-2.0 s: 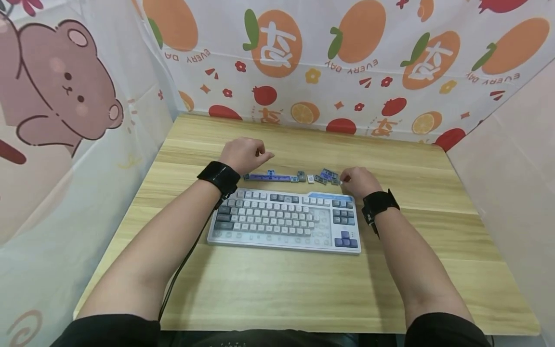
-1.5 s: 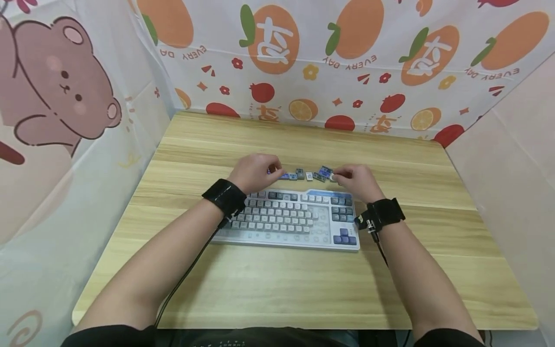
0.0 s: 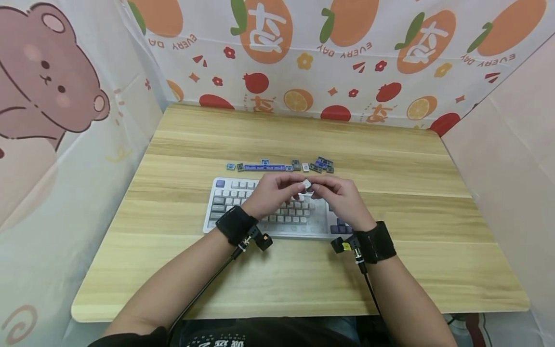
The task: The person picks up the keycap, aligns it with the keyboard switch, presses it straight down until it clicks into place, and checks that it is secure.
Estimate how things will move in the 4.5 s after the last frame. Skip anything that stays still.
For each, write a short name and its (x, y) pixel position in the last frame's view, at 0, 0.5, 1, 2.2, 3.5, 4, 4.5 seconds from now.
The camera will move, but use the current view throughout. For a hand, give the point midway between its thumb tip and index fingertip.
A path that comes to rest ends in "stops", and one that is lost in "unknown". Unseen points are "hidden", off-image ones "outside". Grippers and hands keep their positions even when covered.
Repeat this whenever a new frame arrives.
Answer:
small white keycap: (307, 184) (307, 185) (309, 187) (305, 190) (308, 194) stops
left hand: (292, 182) (291, 182) (294, 185) (296, 190) (218, 165) (210, 175) (209, 179)
right hand: (295, 182) (295, 185) (296, 188) (290, 195) (293, 198) stops

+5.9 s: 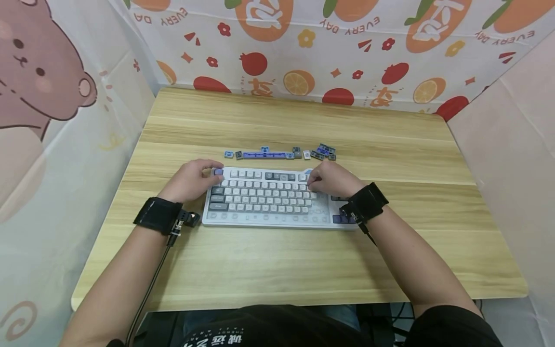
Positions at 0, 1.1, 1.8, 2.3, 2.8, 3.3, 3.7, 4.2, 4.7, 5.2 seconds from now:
wider white keycap: (307, 154) (305, 155) hidden hidden (315, 153) (316, 175) (315, 184) (317, 181) (316, 184) (315, 188)
left hand: (209, 172) (206, 172) (205, 172) (205, 173) (206, 172) (210, 170) (248, 166) (296, 181) (299, 183) (299, 188)
right hand: (294, 189) (291, 156) (289, 160) (292, 159) (300, 149) (303, 171) (301, 182) (306, 179) (304, 186) (302, 189)

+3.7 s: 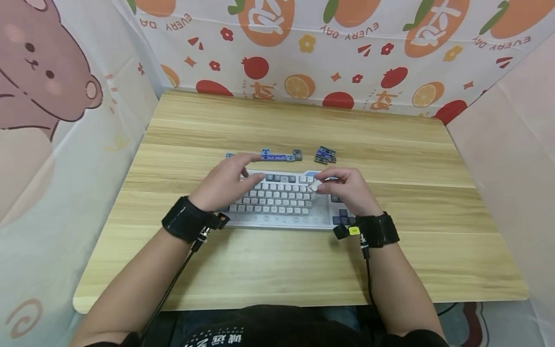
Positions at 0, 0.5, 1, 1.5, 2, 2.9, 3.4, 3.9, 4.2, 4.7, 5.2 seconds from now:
wider white keycap: (315, 185) (317, 182) (316, 185) (315, 188) (326, 190) (323, 195) stops
left hand: (250, 167) (297, 182) (300, 184) (300, 189) (262, 169) (210, 160) (213, 169) (215, 174) stops
right hand: (302, 183) (306, 180) (304, 187) (302, 190) (313, 193) (310, 197) (309, 198) (308, 199) (308, 200) (319, 163) (309, 152)

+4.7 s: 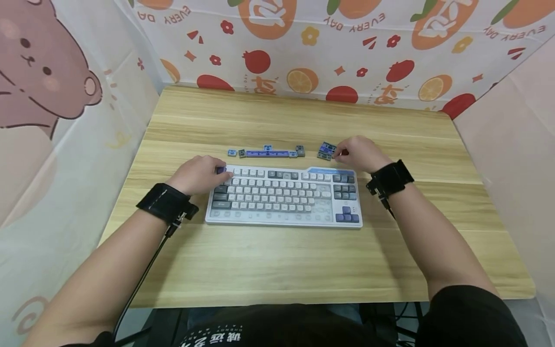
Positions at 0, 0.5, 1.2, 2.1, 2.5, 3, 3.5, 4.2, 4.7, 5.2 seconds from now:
wide purple keycap: (327, 150) (326, 151) hidden (324, 140) (330, 143) (332, 144) (327, 149) (314, 154) stops
left hand: (214, 173) (214, 175) (216, 174) (214, 173) (213, 171) (215, 170) (247, 153) (299, 155) (294, 156) (292, 152)
right hand: (322, 160) (312, 148) (313, 153) (304, 144) (310, 144) (318, 143) (315, 148) (303, 156) stops

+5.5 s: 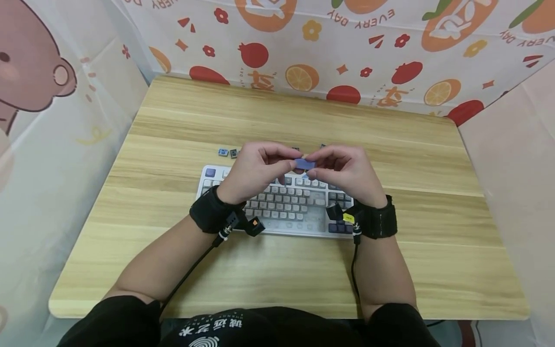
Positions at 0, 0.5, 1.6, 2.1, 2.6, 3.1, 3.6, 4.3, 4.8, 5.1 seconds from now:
wide purple keycap: (305, 164) (304, 163) (302, 161) (314, 170) (316, 191) stops
left hand: (284, 159) (284, 158) (284, 159) (290, 160) (287, 157) (288, 160) (287, 160) (267, 139) (244, 137) (233, 140)
right hand: (294, 167) (293, 166) (285, 165) (299, 175) (304, 192) stops

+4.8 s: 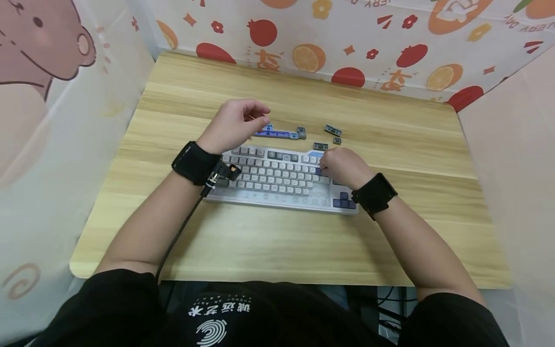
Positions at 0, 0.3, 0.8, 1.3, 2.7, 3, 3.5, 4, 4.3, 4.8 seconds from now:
long purple spacebar keycap: (271, 134) (271, 134) (272, 136) (271, 137) (292, 153) (291, 162) (278, 173) (267, 184) (266, 191) (265, 198)
left hand: (255, 115) (242, 120) (243, 135) (242, 137) (259, 148) (260, 154) (253, 170) (240, 182) (237, 187) (234, 195)
right hand: (309, 173) (308, 173) (306, 175) (306, 174) (296, 153) (289, 161) (278, 173) (269, 185) (267, 194) (265, 199)

